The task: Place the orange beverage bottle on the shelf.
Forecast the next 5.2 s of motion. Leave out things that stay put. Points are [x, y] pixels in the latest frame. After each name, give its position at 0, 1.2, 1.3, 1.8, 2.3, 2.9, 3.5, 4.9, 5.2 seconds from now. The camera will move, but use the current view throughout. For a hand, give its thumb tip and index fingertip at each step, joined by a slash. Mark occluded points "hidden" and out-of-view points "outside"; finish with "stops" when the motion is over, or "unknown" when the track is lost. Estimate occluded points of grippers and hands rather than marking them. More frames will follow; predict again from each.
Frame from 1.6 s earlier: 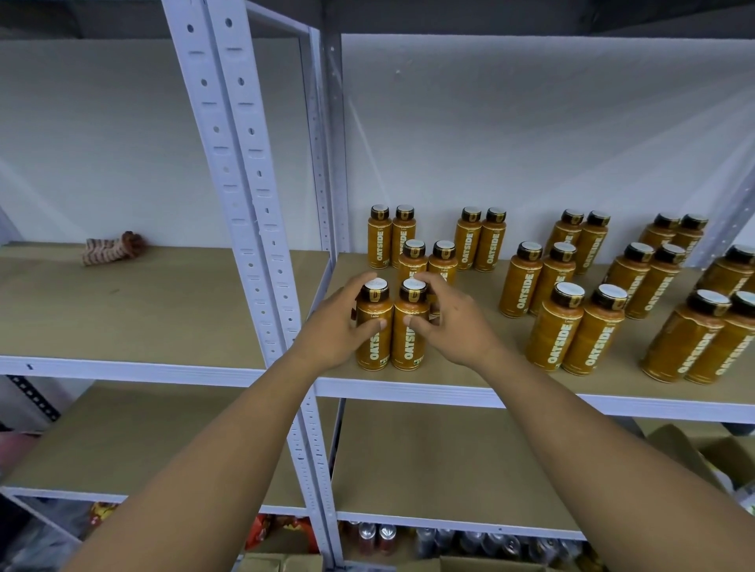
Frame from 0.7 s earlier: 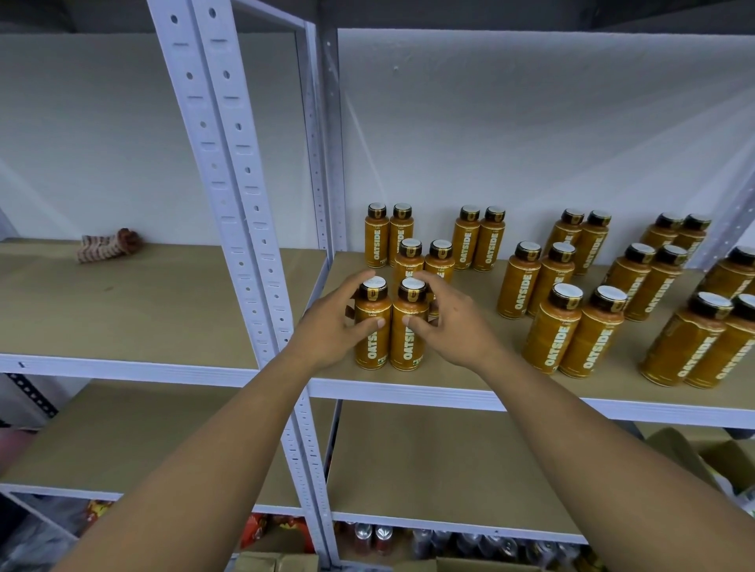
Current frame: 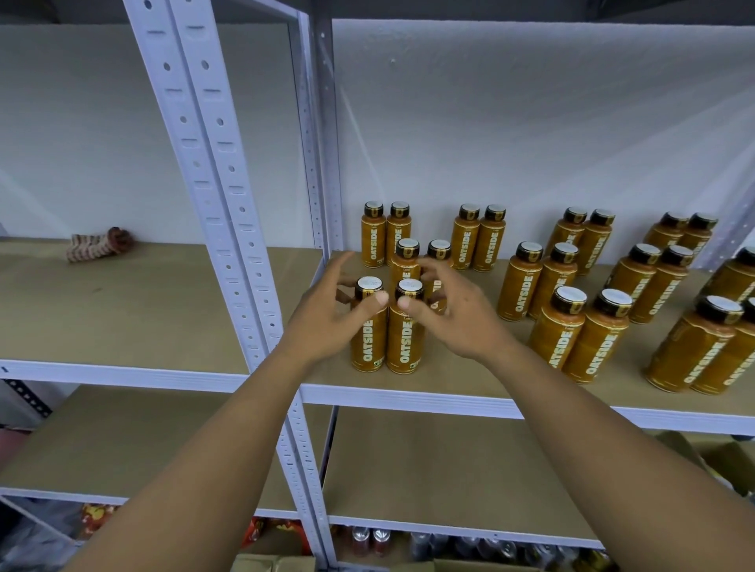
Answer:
orange Oatside bottle: [405, 262] [406, 268] [405, 267] [392, 268] [378, 267] [377, 266] [376, 264] [389, 263] [389, 263]
orange Oatside bottle: [436, 262] [436, 282] [435, 281] [421, 273] [406, 269] [404, 267] [404, 266] [415, 276] [415, 276]
orange Oatside bottle: [556, 330] [556, 330] [556, 330] [556, 330] [556, 330] [556, 330] [556, 330] [591, 346] [590, 345]
orange Oatside bottle: [597, 339] [597, 339] [597, 339] [597, 339] [597, 339] [597, 339] [597, 339] [633, 347] [633, 348]
left hand: [384, 289]/[356, 246] [411, 270]/[412, 241] [411, 269]/[412, 241] [397, 268]/[398, 239] [383, 264]/[382, 234] [378, 263]/[377, 229] [383, 257]/[377, 221] [585, 323]/[574, 288] [578, 336]/[570, 284]
right hand: [401, 295]/[416, 255] [433, 270]/[436, 237] [432, 270]/[436, 239] [417, 266]/[419, 236] [401, 267]/[406, 234] [399, 262]/[403, 231] [398, 254]/[408, 222] [606, 311]/[603, 290] [606, 339]/[608, 286]

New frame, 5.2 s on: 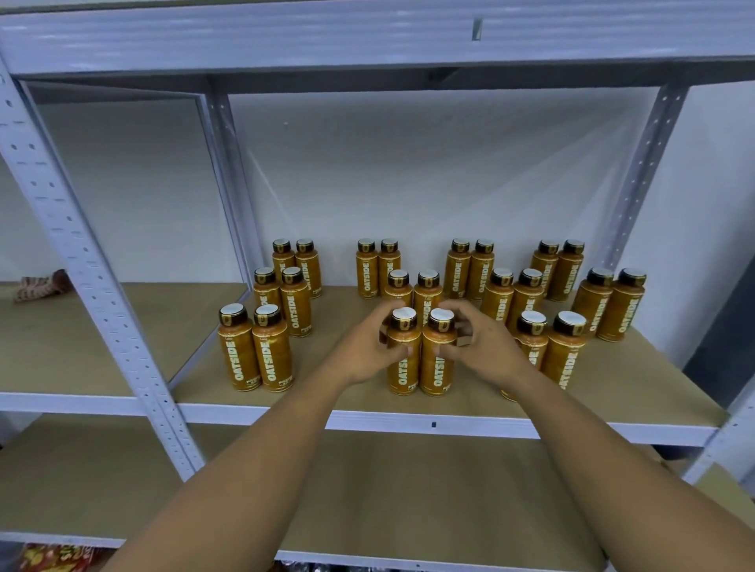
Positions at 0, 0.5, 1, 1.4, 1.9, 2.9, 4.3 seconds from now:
orange Oatside bottle: [403, 355] [392, 356] [371, 355] [360, 354] stops
orange Oatside bottle: [438, 356] [427, 356] [403, 355] [393, 355] stops
left hand: [412, 349]/[408, 304] [399, 347]/[392, 300] [374, 347]/[370, 300] [364, 347]/[358, 300] [361, 347]/[356, 300] [361, 347]/[354, 298] [401, 300]/[406, 267]
right hand: [434, 351]/[437, 304] [424, 351]/[432, 307] [397, 349]/[408, 304] [389, 348]/[399, 302] [386, 348]/[399, 302] [385, 346]/[398, 301] [426, 299]/[426, 267]

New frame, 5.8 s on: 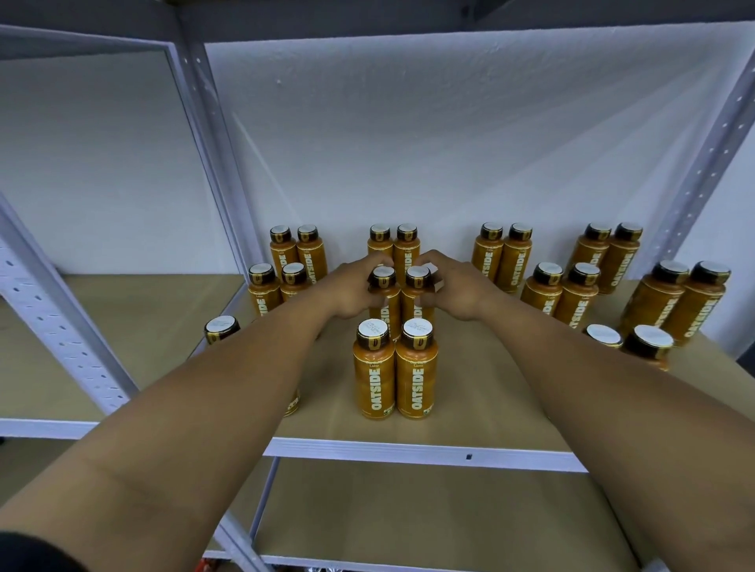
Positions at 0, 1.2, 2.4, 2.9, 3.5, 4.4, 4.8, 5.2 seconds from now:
left hand: [386, 301]/[393, 263] [380, 301]/[389, 262] [379, 244]/[378, 226] [385, 244]/[385, 213] [382, 248]/[383, 223] [390, 228]/[383, 195] [464, 189]/[455, 176] [595, 314]/[587, 292]
right hand: [414, 300]/[415, 263] [409, 298]/[411, 260] [418, 237]/[422, 228] [412, 243]/[417, 217] [406, 250]/[408, 224] [418, 218]/[427, 197] [514, 208]/[517, 197] [627, 289]/[623, 285]

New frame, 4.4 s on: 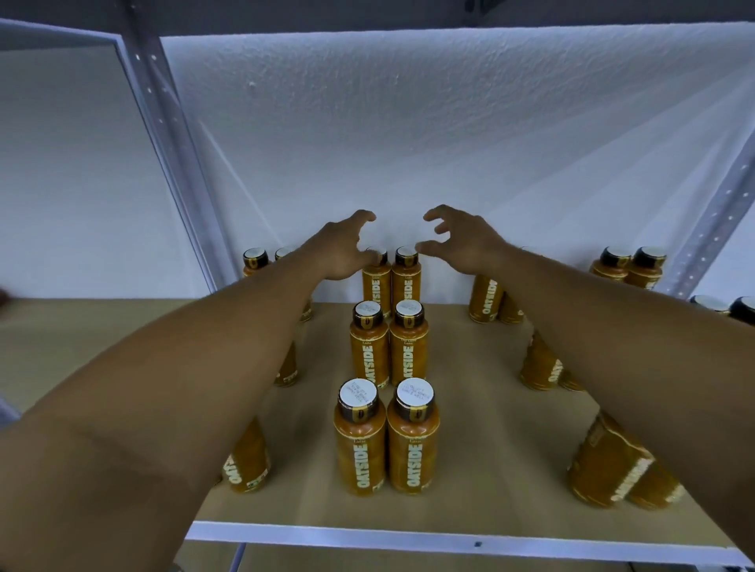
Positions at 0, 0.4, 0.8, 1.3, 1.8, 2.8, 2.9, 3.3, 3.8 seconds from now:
orange Oatside bottle: [606, 463] [606, 463] [606, 463] [615, 454] [603, 456] [558, 452] stops
orange Oatside bottle: [656, 486] [656, 486] [656, 486] [686, 464] [667, 461] [612, 452] stops
left hand: [381, 254]/[373, 215] [473, 219]/[460, 201] [642, 381]/[627, 348] [663, 464]/[633, 376] [644, 463]/[616, 378] [591, 460]/[563, 376] stops
right hand: [414, 244]/[424, 218] [535, 241]/[535, 226] [680, 348]/[671, 338] [702, 471]/[690, 388] [683, 466]/[692, 387] [628, 460]/[639, 377] [627, 458]/[638, 377] [631, 463]/[640, 378] [633, 462]/[644, 378]

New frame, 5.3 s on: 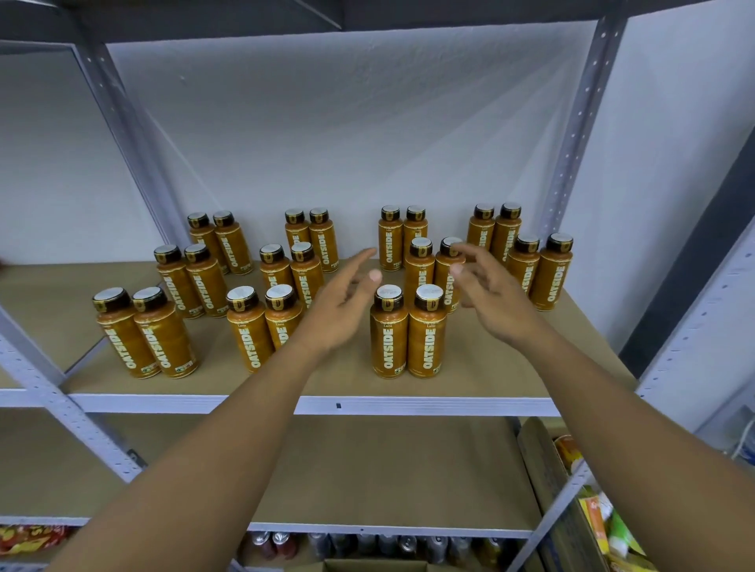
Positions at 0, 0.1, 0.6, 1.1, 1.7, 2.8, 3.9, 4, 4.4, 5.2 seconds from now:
orange Oatside bottle: [419, 265] [419, 265] [419, 265] [418, 270] [395, 270] [391, 271] [387, 255] stops
orange Oatside bottle: [447, 271] [447, 271] [447, 271] [447, 266] [423, 266] [421, 269] [421, 252] stops
orange Oatside bottle: [520, 264] [520, 264] [520, 264] [520, 264] [520, 264] [520, 264] [520, 264] [545, 243] [541, 251] [516, 266]
orange Oatside bottle: [550, 274] [550, 274] [550, 274] [550, 274] [550, 274] [550, 274] [550, 274] [549, 274] [549, 276] [529, 279]
left hand: [378, 268]/[374, 243] [378, 247]/[376, 225] [421, 250]/[416, 217] [421, 269]/[424, 234] [399, 273]/[400, 237] [395, 272]/[395, 235] [523, 253]/[525, 215] [525, 261]/[526, 223] [529, 267]/[528, 233] [506, 271]/[506, 238]
right hand: [451, 264]/[451, 241] [459, 242]/[455, 226] [446, 248]/[453, 219] [446, 274]/[449, 237] [420, 274]/[424, 237] [418, 272]/[423, 234] [559, 242]/[570, 215] [559, 255]/[570, 224] [554, 261]/[563, 232] [532, 271]/[539, 238]

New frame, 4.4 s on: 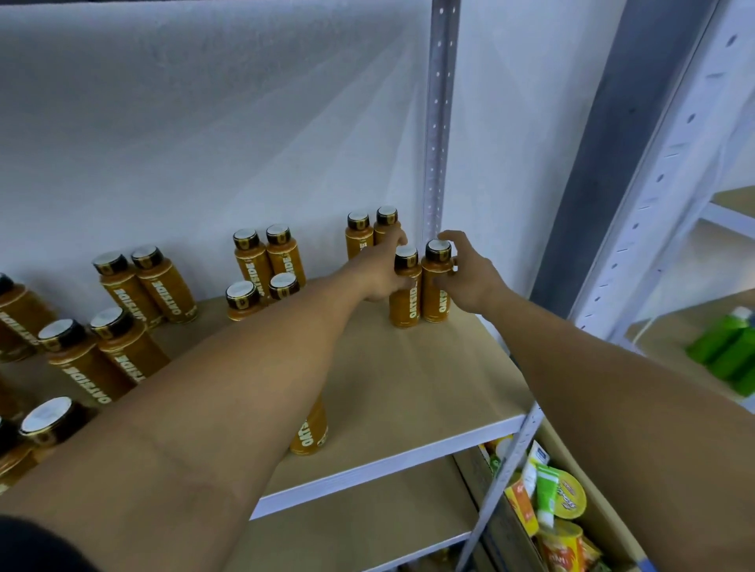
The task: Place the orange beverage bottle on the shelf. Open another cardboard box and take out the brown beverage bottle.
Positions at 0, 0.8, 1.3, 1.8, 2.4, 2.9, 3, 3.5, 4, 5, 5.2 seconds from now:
orange Oatside bottle: [405, 291] [386, 306] [383, 307] [382, 307] [380, 307] [379, 305] [379, 305] [379, 305] hidden hidden hidden
orange Oatside bottle: [436, 285] [417, 295] [414, 297] [413, 298] [412, 299] [411, 300] [411, 300] [411, 300] hidden hidden hidden
left hand: [413, 284]/[406, 244] [388, 293]/[383, 254] [384, 295]/[380, 255] [383, 297]/[380, 257] [386, 298]/[381, 256] [369, 272]/[352, 237] [346, 272]/[329, 236] outside/[120, 571] outside outside outside
right hand: [437, 272]/[441, 237] [417, 287]/[417, 249] [412, 290]/[413, 248] [410, 292]/[412, 249] [411, 293]/[413, 250] [405, 270]/[414, 241] [393, 273]/[403, 245] outside/[272, 534] outside outside outside

